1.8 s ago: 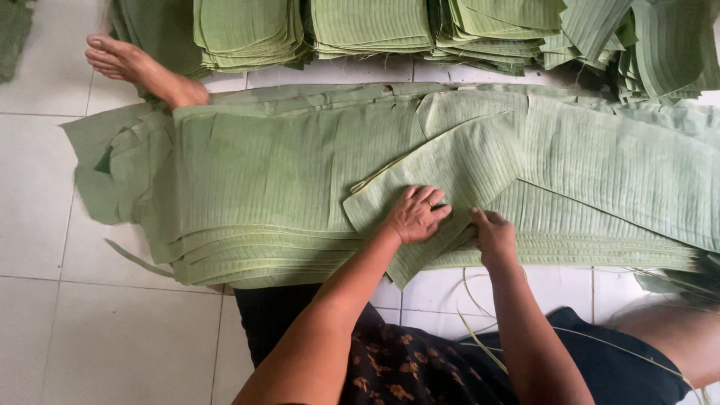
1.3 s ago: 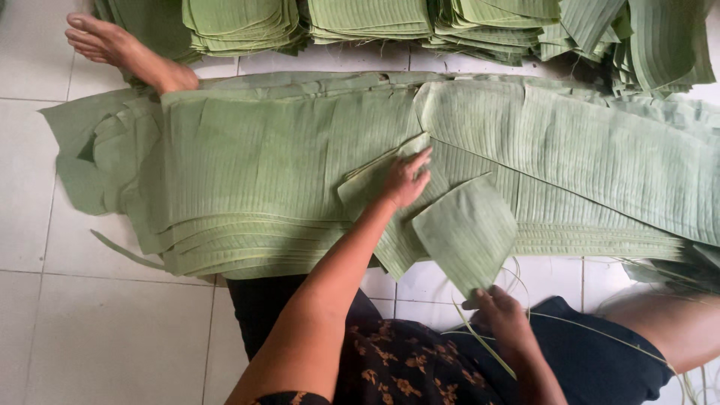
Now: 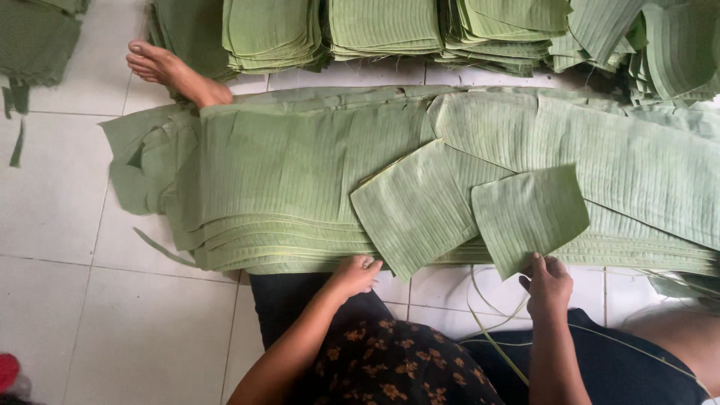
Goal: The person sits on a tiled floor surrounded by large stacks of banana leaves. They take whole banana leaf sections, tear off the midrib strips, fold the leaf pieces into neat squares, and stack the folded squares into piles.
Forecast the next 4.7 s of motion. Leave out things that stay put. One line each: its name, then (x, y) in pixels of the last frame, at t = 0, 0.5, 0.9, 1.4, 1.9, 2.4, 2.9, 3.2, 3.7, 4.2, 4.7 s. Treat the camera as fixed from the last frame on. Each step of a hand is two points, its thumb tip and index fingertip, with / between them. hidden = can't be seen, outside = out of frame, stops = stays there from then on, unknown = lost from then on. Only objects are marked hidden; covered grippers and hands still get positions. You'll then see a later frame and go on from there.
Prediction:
stack of banana leaf squares: (413, 209) (422, 200) (419, 190) (265, 89) outside outside outside stops
small banana leaf end piece: (529, 217) (532, 229) (541, 231) (458, 199) (435, 182) (435, 182) (435, 182) (435, 182) hidden hidden hidden
long pale banana leaf section: (585, 158) (585, 158) (585, 158) (585, 158) (585, 158) (585, 158) (625, 162) (579, 198) (577, 213) (604, 200) (617, 229)
left hand: (384, 260)/(378, 262) (416, 240)/(410, 242) (384, 219)/(387, 223) (234, 170)/(243, 166) (390, 11)/(398, 20) (454, 17)/(455, 20) (380, 121)/(375, 105) (364, 148)/(358, 129) (382, 149)/(378, 130) (444, 202)/(449, 183) (448, 197)/(448, 171)
right hand: (534, 254)/(531, 256) (527, 253)/(522, 256) (545, 254)/(542, 255) (466, 232)/(468, 236) (476, 232)/(472, 232) (532, 188)/(520, 186) (564, 161)/(553, 163) (496, 219)/(488, 219) (511, 226)/(507, 224) (498, 215)/(493, 218) (561, 269)/(550, 273)

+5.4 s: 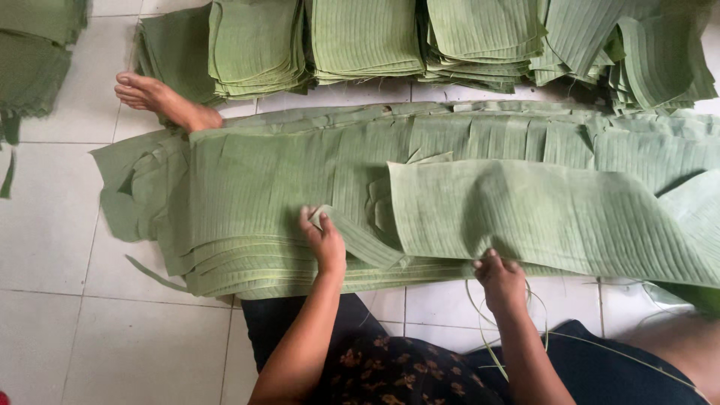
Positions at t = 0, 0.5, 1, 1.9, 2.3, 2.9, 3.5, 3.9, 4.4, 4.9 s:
long pale banana leaf section: (551, 219) (538, 206) (586, 252) (534, 187) (577, 222) (549, 232) (500, 196) (567, 239) (500, 231) (480, 201)
narrow banana leaf scrap: (360, 239) (432, 297) stops
left hand: (329, 212)/(319, 204) (449, 238)/(460, 216) (445, 240)/(446, 205) (446, 233)/(456, 215) (446, 239)/(444, 211) (419, 191)/(423, 179) (445, 232)/(456, 211) (447, 233)/(446, 201) (401, 186)/(399, 170) (445, 233)/(456, 214)
right hand: (495, 250)/(488, 255) (508, 252)/(502, 257) (552, 318)/(544, 313) (501, 242)/(494, 245) (521, 292)/(512, 294) (507, 309)/(502, 313) (495, 238)/(488, 242) (514, 286)/(506, 287) (471, 289)/(464, 296) (473, 249)/(464, 253)

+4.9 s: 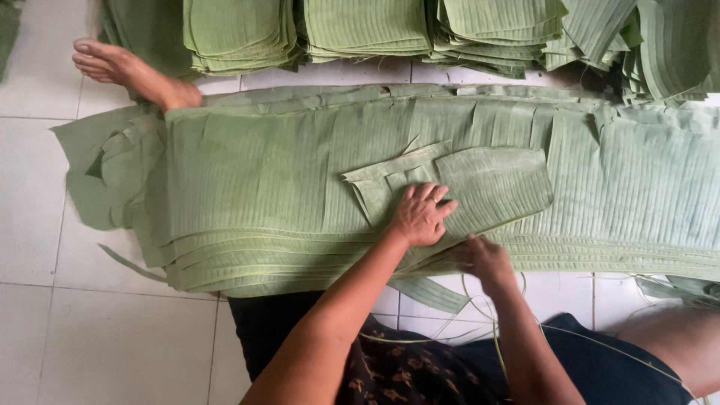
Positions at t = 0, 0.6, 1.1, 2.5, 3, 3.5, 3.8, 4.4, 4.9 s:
long pale banana leaf section: (478, 191) (547, 263) (576, 264) (343, 166) (402, 184) (401, 189) (404, 191) (421, 198) (531, 227)
second stack of banana leaf squares: (394, 191) (394, 191) (394, 191) (411, 211) (665, 149) outside outside stops
left hand: (440, 222)/(452, 203) (444, 223)/(452, 195) (489, 269)/(484, 228) (326, 186)/(330, 186) (373, 193)/(375, 201) (380, 203)/(380, 206) (367, 203)/(361, 210) (375, 204)/(367, 212) (399, 197)/(394, 176)
right hand: (468, 239)/(459, 242) (499, 292)/(491, 291) (528, 316)/(532, 308) (456, 237)/(462, 234) outside/(719, 215) outside (557, 118)/(561, 109) (434, 217)/(433, 223) (536, 242)/(542, 234)

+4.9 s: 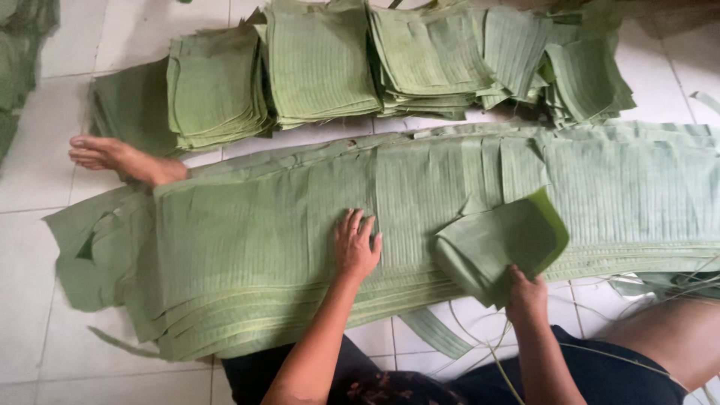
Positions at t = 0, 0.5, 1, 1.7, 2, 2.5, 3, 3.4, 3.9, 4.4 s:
long pale banana leaf section: (503, 247) (600, 54) (514, 59) stops
narrow banana leaf scrap: (434, 332) (434, 332) (434, 332) (434, 332) (434, 332) (488, 338) hidden hidden hidden hidden
long split banana leaf section: (450, 197) (450, 197) (450, 197) (450, 197) (450, 197) (450, 197) (450, 197) (450, 197) (443, 205) (436, 222)
left hand: (379, 237)/(371, 218) (386, 244)/(375, 221) (384, 252)/(375, 227) (385, 244)/(376, 220) (388, 239)/(380, 214) (378, 268)/(373, 241) (380, 262)/(373, 244) (377, 264)/(375, 249) (400, 268)/(395, 268) (370, 276)/(378, 246)
right hand: (512, 261)/(517, 252) (573, 92)/(597, 76) (546, 84)/(548, 86) (469, 320)/(459, 296) (470, 352)/(468, 327) (543, 327)/(543, 324) (718, 300)/(718, 298) (473, 354)/(477, 350) (603, 294)/(590, 287) (557, 245)/(556, 250)

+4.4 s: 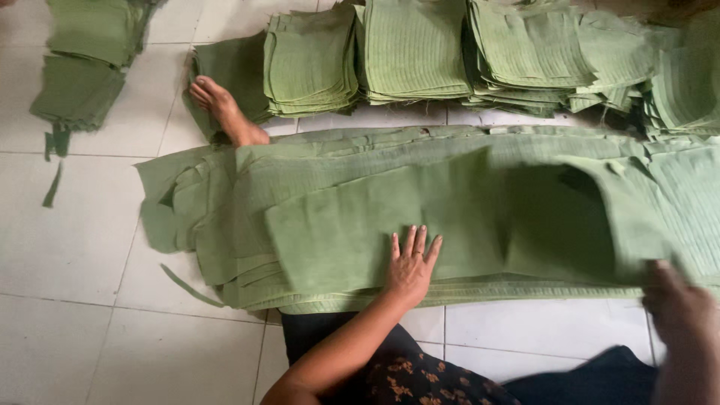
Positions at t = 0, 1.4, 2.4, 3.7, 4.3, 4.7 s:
long split banana leaf section: (506, 219) (575, 208) (581, 196) outside stops
narrow rectangular banana leaf pieces: hidden hidden hidden (486, 219) (479, 242) (482, 217)
left hand: (423, 266)/(437, 238) (466, 264)/(470, 232) (484, 263)/(502, 247) (453, 216)/(454, 222) (459, 246)/(463, 248) (469, 219)/(460, 234)
right hand: (645, 261)/(639, 267) (476, 292)/(471, 300) (520, 286)/(513, 291) (500, 337)/(494, 331) (495, 310)/(488, 317) (505, 342)/(501, 335)

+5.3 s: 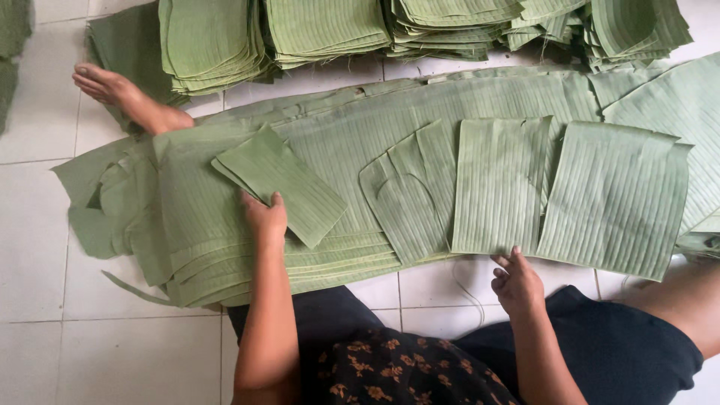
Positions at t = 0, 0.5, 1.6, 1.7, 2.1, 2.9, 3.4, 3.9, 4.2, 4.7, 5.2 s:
long split banana leaf section: (675, 107) (675, 107) (675, 107) (675, 107) (675, 107) (675, 107) (612, 115) (577, 129) (590, 144) (514, 139) (482, 121)
narrow rectangular banana leaf pieces: (281, 183) (300, 172) stops
rectangular banana leaf piece: (501, 186) (445, 193) (406, 189) (406, 190) (406, 190) (406, 190) (406, 190) hidden hidden hidden hidden
wide banana leaf square: (613, 199) (613, 199) (613, 199) (613, 199) (527, 172) (427, 163) (418, 155) (418, 155) (418, 155) hidden hidden
left hand: (276, 191)/(246, 184) (422, 185)/(420, 189) (447, 205)/(444, 177) (450, 209)/(445, 176) (441, 173)/(430, 144) (449, 207)/(452, 181) (466, 218)/(471, 188) (463, 213)/(461, 186) (456, 211)/(456, 179) (401, 163)/(386, 141) (440, 196)/(441, 168)
right hand: (517, 250)/(508, 256) (492, 240)/(489, 249) (548, 334)/(549, 320) (519, 300)/(521, 294) (516, 264)/(504, 265) (575, 343)/(569, 318) (496, 223)/(497, 231) (458, 301)/(451, 298) (481, 262)/(457, 255) (451, 258)/(447, 268) (419, 296)/(421, 311)

